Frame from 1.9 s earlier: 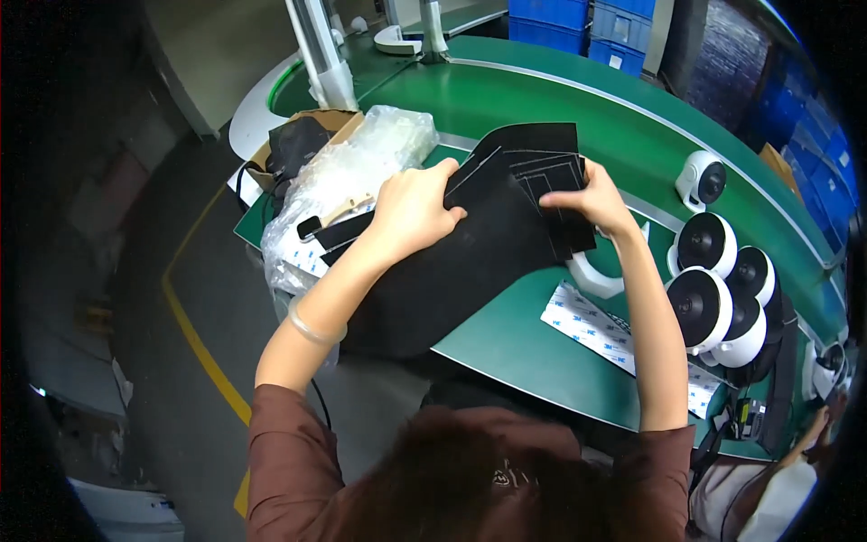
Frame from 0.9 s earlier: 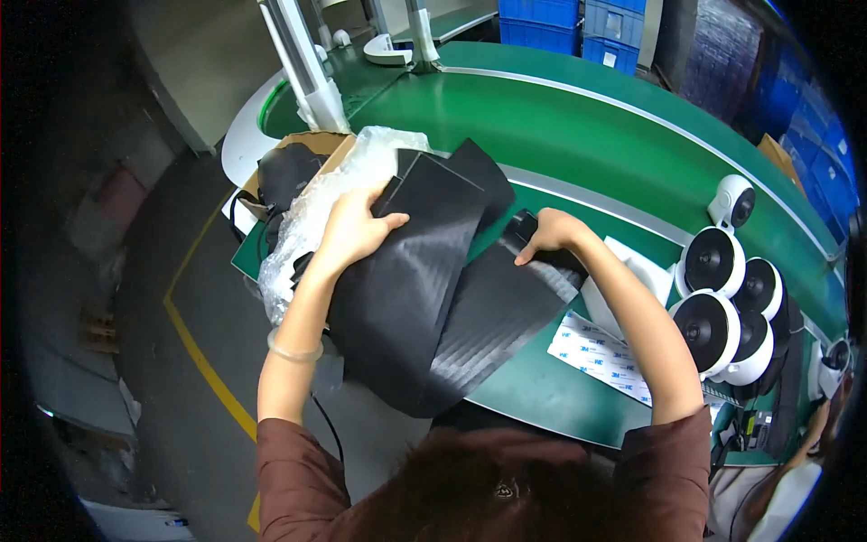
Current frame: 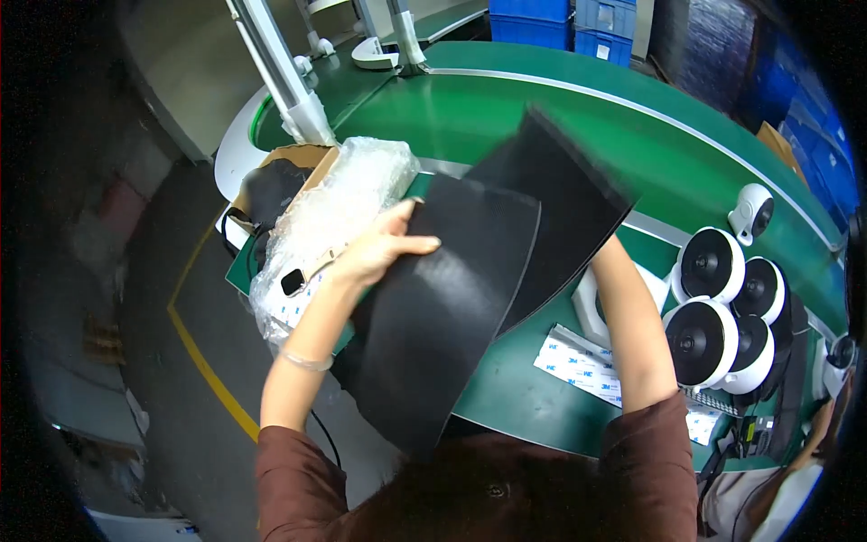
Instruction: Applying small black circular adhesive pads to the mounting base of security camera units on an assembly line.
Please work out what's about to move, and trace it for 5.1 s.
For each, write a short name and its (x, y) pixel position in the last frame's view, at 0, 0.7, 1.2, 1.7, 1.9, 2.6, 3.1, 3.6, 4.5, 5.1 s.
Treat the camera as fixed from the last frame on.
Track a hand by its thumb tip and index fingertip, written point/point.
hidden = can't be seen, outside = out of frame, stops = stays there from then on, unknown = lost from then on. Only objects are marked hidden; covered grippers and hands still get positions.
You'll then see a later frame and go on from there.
stack of black adhesive sheets: (467, 271) (451, 316) (448, 322) (441, 322) (434, 320) (533, 365) (492, 224) (461, 191) (480, 160) (475, 119)
white-backed 3M adhesive sheet: hidden hidden hidden hidden hidden hidden hidden hidden (418, 361) (479, 360)
left hand: (435, 247)/(441, 209) (337, 386)/(303, 377) (369, 395)/(371, 385) (349, 393)/(345, 379) (348, 392)/(341, 381) (401, 406)/(382, 365) (318, 343)/(372, 302) (373, 351)/(349, 309) (350, 325)/(358, 276) (400, 191)/(360, 98)
right hand: (531, 162)/(522, 180) (534, 224)/(539, 186) (529, 211)/(532, 196) (525, 267)/(523, 232) (523, 252)/(525, 226) (674, 177)/(667, 127) (653, 71)/(640, 38) (606, 46)/(603, 33) outside outside

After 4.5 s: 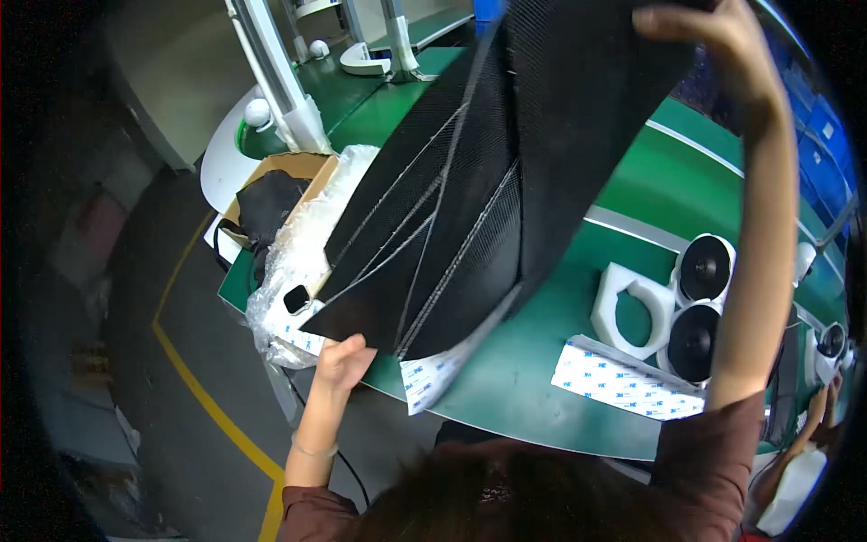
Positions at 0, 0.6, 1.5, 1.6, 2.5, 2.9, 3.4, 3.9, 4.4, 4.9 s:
stack of black adhesive sheets: (494, 176) (497, 138) (455, 2) (457, 6) (476, 127) (485, 96) (472, 101) (548, 127) (570, 153) (443, 120)
single black adhesive sheet: hidden (468, 322) (468, 322) (468, 322) (468, 322) (468, 322) (468, 322) (468, 322) (420, 251) hidden
white-backed 3M adhesive sheet: (440, 373) (501, 362) stops
left hand: (357, 343)/(360, 293) (407, 206)/(362, 113) outside (441, 2)/outside (460, 107)/(454, 52) (443, 62)/(449, 65) (428, 87)/(414, 65) (473, 296)/(474, 245) (421, 182)/(424, 168) (407, 116)/(406, 98)
right hand: (655, 26)/(647, 6) outside (495, 58)/(501, 23) (498, 53)/(503, 22) (555, 115)/(535, 100) (503, 72)/(502, 70) (507, 91)/(501, 80) outside (681, 12)/(657, 16) (478, 64)/(495, 44)

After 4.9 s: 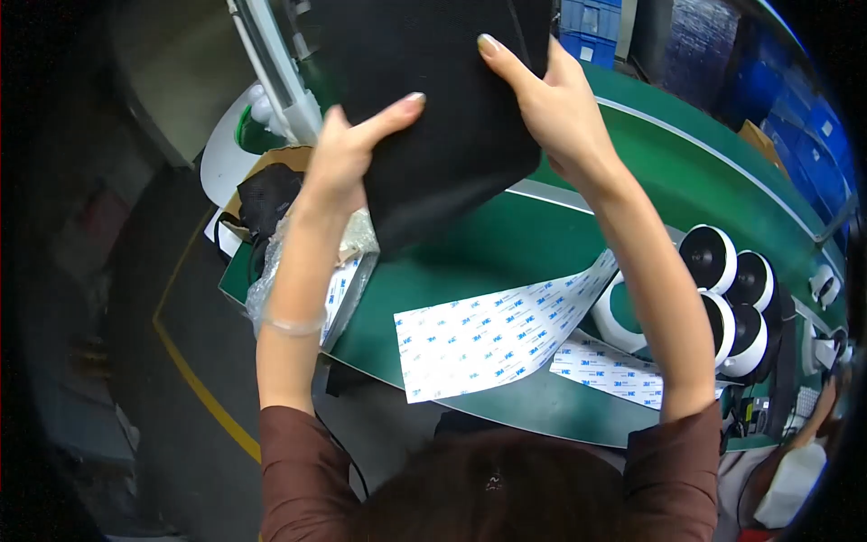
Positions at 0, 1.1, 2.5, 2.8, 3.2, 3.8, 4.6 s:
stack of black adhesive sheets: (440, 108) (451, 291) (417, 280) (417, 277) stops
white foam ring holder: (619, 314) (619, 314) (619, 314) (619, 314) (628, 267) (579, 263) (579, 267)
strip of round adhesive pads: (626, 374) (626, 374) (626, 374) (626, 374) (622, 382) (605, 385) (633, 397)
left hand: (405, 105)/(404, 89) (401, 183)/(441, 193) (447, 333)/(442, 282) (457, 320)/(462, 266) (567, 354)/(568, 342) (561, 298)/(554, 272) (539, 394)/(551, 371)
right hand: (474, 53)/(492, 35) (420, 204)/(414, 194) (669, 219)/(678, 195) (689, 366)/(704, 344) (649, 274)/(670, 227) (614, 347)/(623, 340) (614, 405)/(626, 381)

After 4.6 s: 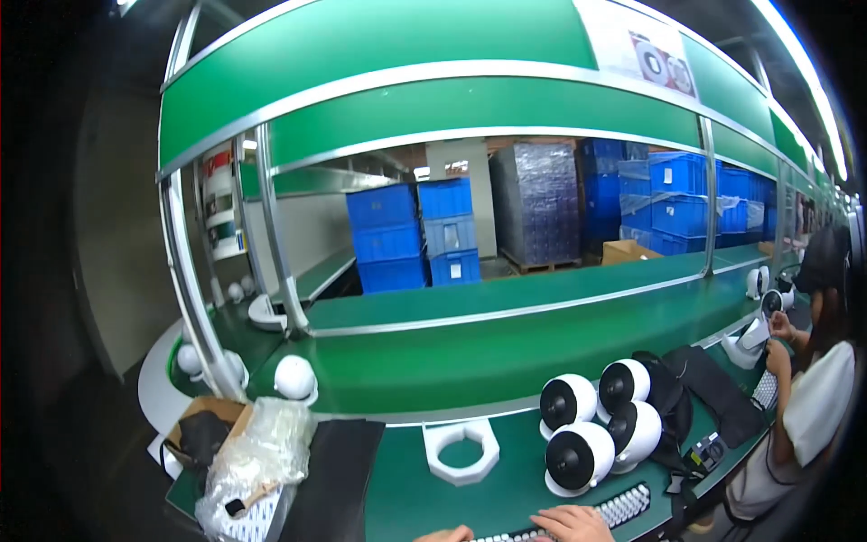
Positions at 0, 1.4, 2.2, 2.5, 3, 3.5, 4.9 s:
strip of round adhesive pads: (562, 528) outside outside (508, 541) outside outside (516, 536)
white security camera: (295, 378) (295, 378) (295, 378) (295, 378) (295, 378) (402, 369) (462, 473)
left hand: outside/(469, 539) (466, 535)/(459, 538) (466, 533)/(462, 534) (467, 532)/(461, 534) (469, 535)/(458, 539) outside (466, 531)/(467, 525)
right hand: (540, 541)/(541, 521) (495, 489)/(484, 464) (536, 447)/(536, 416) (636, 375)/(636, 347) (522, 238)/(531, 208) (406, 383)/(421, 340) (472, 405)/(484, 420)

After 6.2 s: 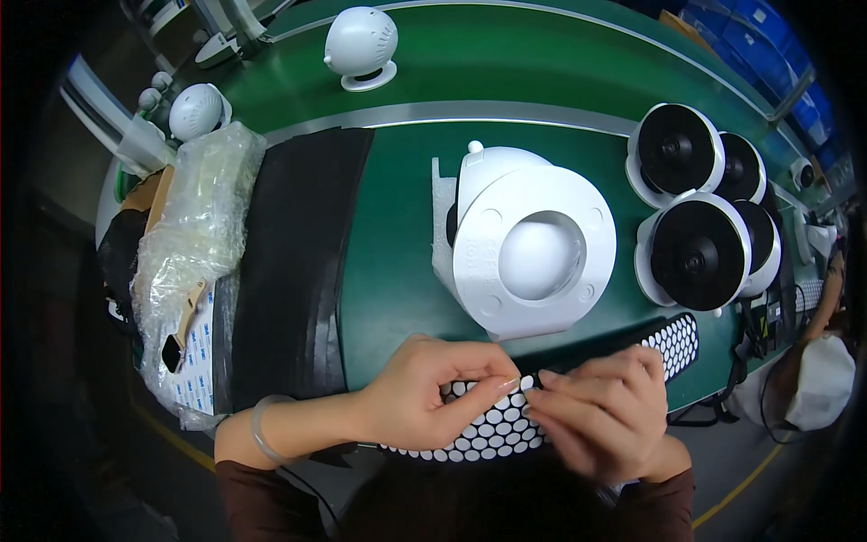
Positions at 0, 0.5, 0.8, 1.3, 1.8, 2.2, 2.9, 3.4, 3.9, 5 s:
strip of round adhesive pads: (528, 413) (544, 410) (544, 414) (535, 415) (562, 394) (564, 390) (574, 393) (573, 396) (568, 394) (546, 412)
right hand: (545, 412)/(545, 390) (543, 399)/(543, 377) (545, 402)/(550, 382) (562, 396)/(566, 386) (609, 218)/(612, 215) (613, 221)/(617, 219) (622, 203)/(630, 158) (593, 230)/(582, 243) (673, 267)/(662, 248) (554, 396)/(553, 387)

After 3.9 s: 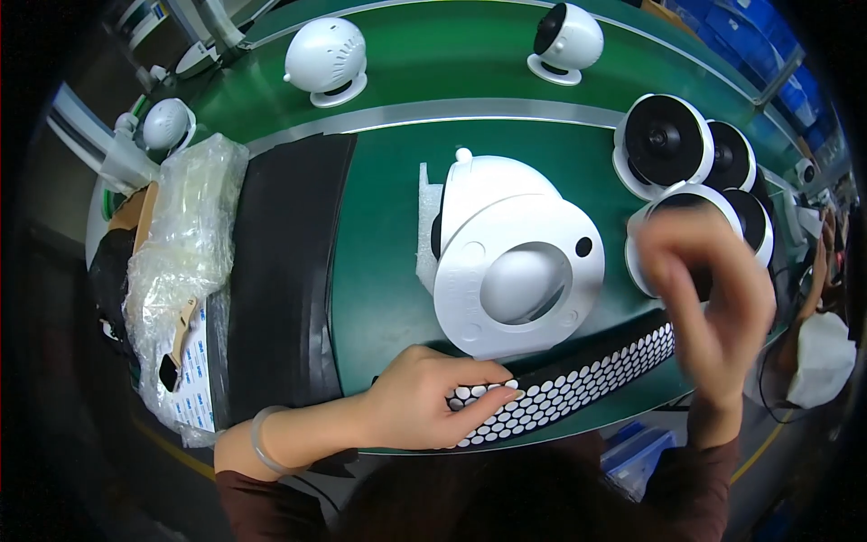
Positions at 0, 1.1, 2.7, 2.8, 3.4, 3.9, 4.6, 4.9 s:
strip of round adhesive pads: (562, 390) (541, 409) (549, 395) (548, 395) (545, 398) (552, 397) (539, 415) (532, 411)
left hand: (512, 397)/(508, 391) (504, 401)/(510, 395) (504, 395)/(514, 380) (503, 394)/(514, 379) (504, 395)/(514, 382) (505, 400)/(511, 390) (509, 416)/(508, 398) (509, 406)/(508, 391)
right hand: (660, 261)/(647, 241) (547, 393)/(546, 384) (516, 238)/(514, 238) (517, 237)/(516, 237) (515, 239)/(499, 230) (466, 245)/(487, 233) (553, 402)/(550, 374) (558, 396)/(548, 377)

